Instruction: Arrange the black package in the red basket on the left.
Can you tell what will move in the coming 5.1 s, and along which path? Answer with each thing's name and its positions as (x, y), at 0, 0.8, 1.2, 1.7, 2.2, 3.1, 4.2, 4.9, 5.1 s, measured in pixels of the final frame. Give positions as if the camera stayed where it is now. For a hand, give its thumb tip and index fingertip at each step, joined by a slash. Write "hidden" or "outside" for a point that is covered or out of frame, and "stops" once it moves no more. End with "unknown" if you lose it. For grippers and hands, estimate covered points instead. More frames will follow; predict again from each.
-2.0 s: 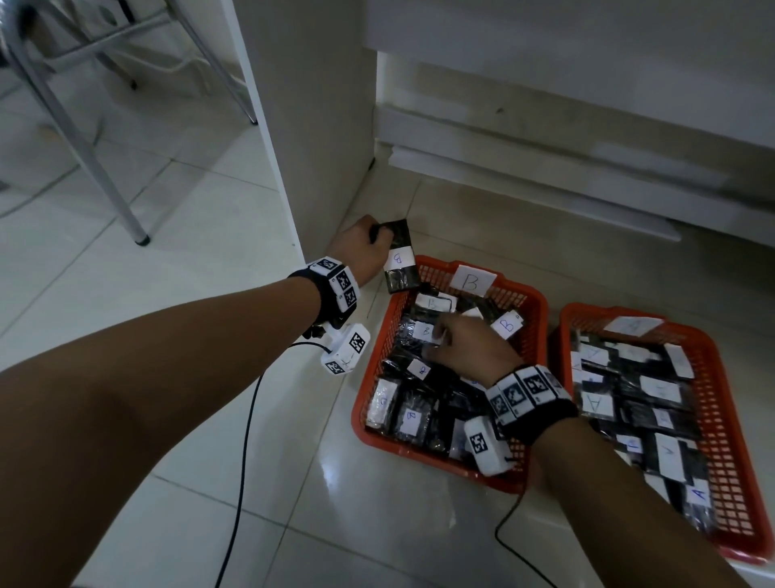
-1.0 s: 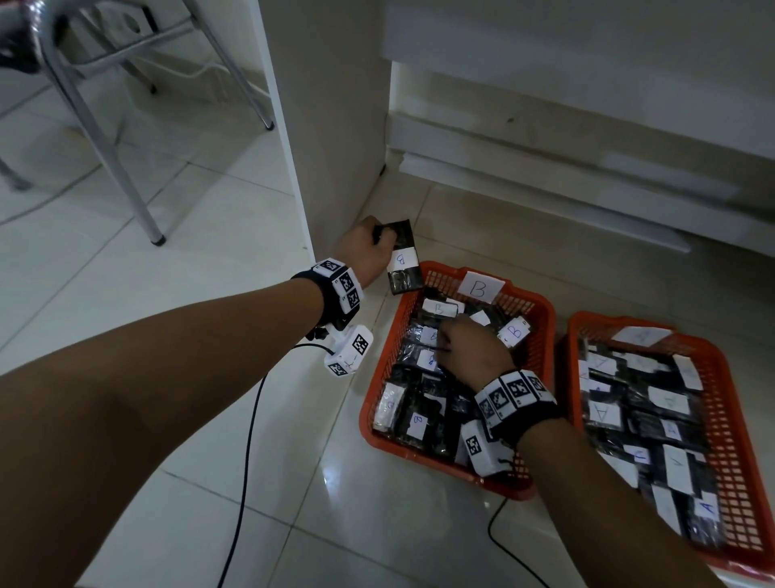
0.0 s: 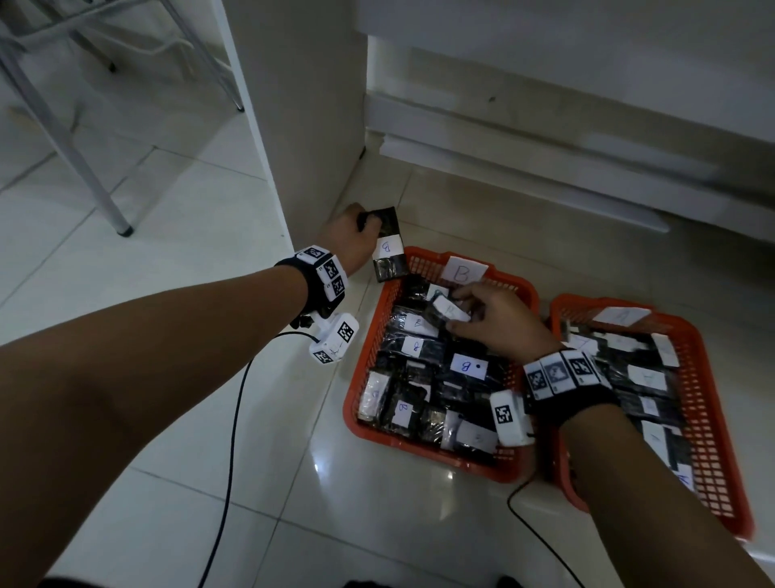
black package with white B label: (387, 245) (413, 247) (422, 249) (399, 239) (397, 238) (396, 243) (407, 244) (403, 247) (411, 248)
black package with white B label: (449, 309) (489, 373) (434, 373) (394, 356) stops
black package with white B label: (462, 312) (462, 312) (462, 312) (462, 312) (462, 312) (461, 317) (436, 382) stops
left hand: (372, 215)/(368, 224) (400, 215)/(395, 226) (409, 217)/(403, 227) (382, 206)/(377, 217) (380, 207)/(375, 219) (381, 213)/(377, 222) (391, 212)/(385, 223) (389, 217)/(383, 227) (397, 217)/(392, 226)
right hand: (448, 327)/(451, 300) (489, 394)/(494, 368) (434, 394)/(439, 370) (397, 357)/(390, 344) (404, 346)/(411, 336) (461, 309)/(463, 308) (445, 359)/(442, 362) (486, 321)/(508, 312) (496, 318)/(503, 325)

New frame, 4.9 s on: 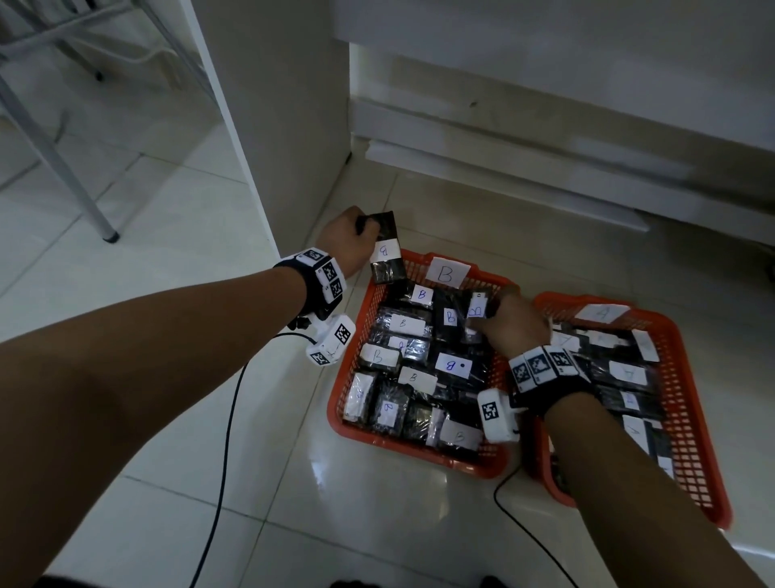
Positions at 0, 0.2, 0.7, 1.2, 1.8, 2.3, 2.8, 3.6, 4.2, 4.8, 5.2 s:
black package with white B label: (385, 249) (393, 249) (398, 247) (398, 243) (399, 247) (419, 255) (402, 253) (404, 251) (374, 242) (376, 246) (369, 244)
black package with white B label: (477, 308) (480, 312) (464, 366) (457, 399) stops
black package with white B label: hidden hidden (473, 318) (473, 318) (473, 318) (473, 318) (471, 316) (475, 305) (410, 308) (402, 321) (404, 320)
left hand: (371, 219)/(365, 229) (379, 219)/(374, 228) (385, 217)/(381, 225) (384, 211)/(378, 221) (386, 215)/(380, 227) (410, 222)/(405, 233) (390, 222)/(385, 231) (393, 219)/(388, 227) (359, 212)/(356, 222) (361, 216)/(357, 224) (354, 214)/(352, 224)
right hand: (468, 319)/(489, 311) (478, 316)/(485, 323) (475, 364)/(463, 359) (471, 391)/(456, 383) (452, 397)/(456, 393) (490, 355)/(493, 340) (461, 348)/(480, 327) (452, 323)/(487, 290) (415, 329)/(416, 298) (411, 330)/(408, 310) (436, 297)/(434, 286)

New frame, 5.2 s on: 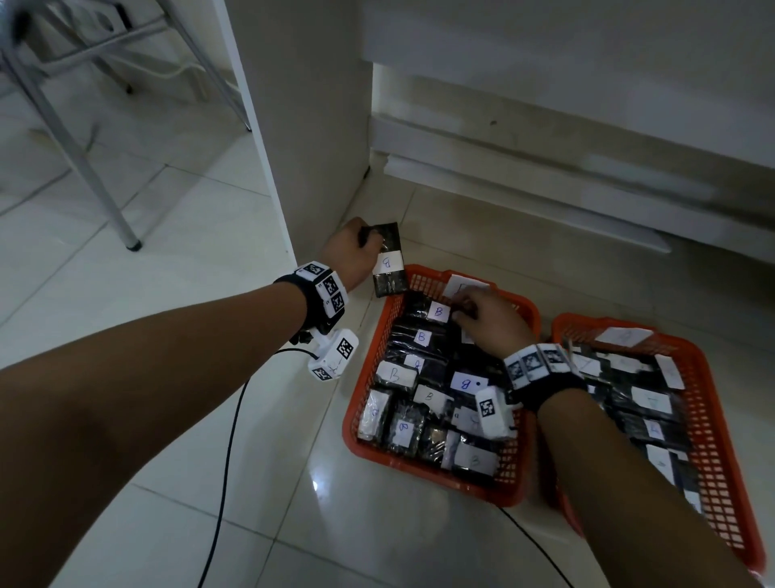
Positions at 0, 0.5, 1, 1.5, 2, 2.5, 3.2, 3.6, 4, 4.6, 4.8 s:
black package with white B label: (387, 261) (404, 263) (402, 268) (429, 272) (437, 308) (440, 303) (507, 314) (466, 280) (450, 272) stops
left hand: (374, 230)/(371, 240) (391, 232)/(386, 241) (391, 237)/(386, 245) (412, 247)/(407, 255) (391, 272)/(383, 275) (411, 279)/(401, 275) (446, 288)/(443, 288) (451, 267)/(440, 272) (434, 259)/(422, 266) stops
right hand: (453, 316)/(451, 304) (497, 355)/(500, 329) (466, 347)/(451, 310) (456, 302)/(459, 280) (461, 302)/(445, 291) (468, 302)/(457, 291) (534, 321)/(531, 313) (500, 340)/(509, 329) (494, 392)/(495, 378) (508, 363)/(503, 371) (504, 361)/(500, 369)

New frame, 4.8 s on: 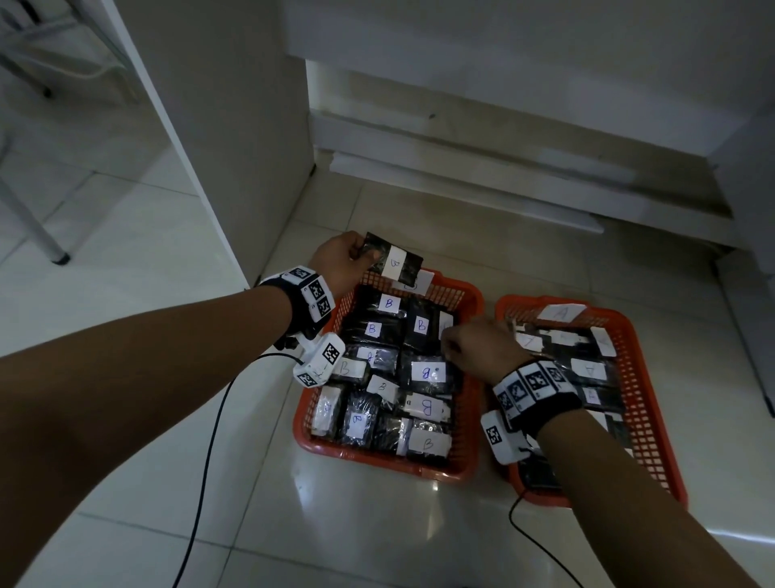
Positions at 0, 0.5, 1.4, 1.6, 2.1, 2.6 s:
black package with white B label: (394, 262) (392, 262) (386, 281) (384, 301) (380, 300) (376, 299)
black package with dotted B label: (430, 372) (426, 376) (415, 366) stops
left hand: (376, 251)/(365, 257) (375, 251)/(363, 257) (367, 267)/(356, 272) (342, 258)/(341, 258) (346, 273)/(345, 275) (347, 279)/(344, 273)
right hand: (451, 345)/(449, 352) (441, 374)/(449, 363) (412, 290)/(413, 296) (410, 299)/(411, 308) (407, 302)/(408, 311) (385, 309)/(391, 310)

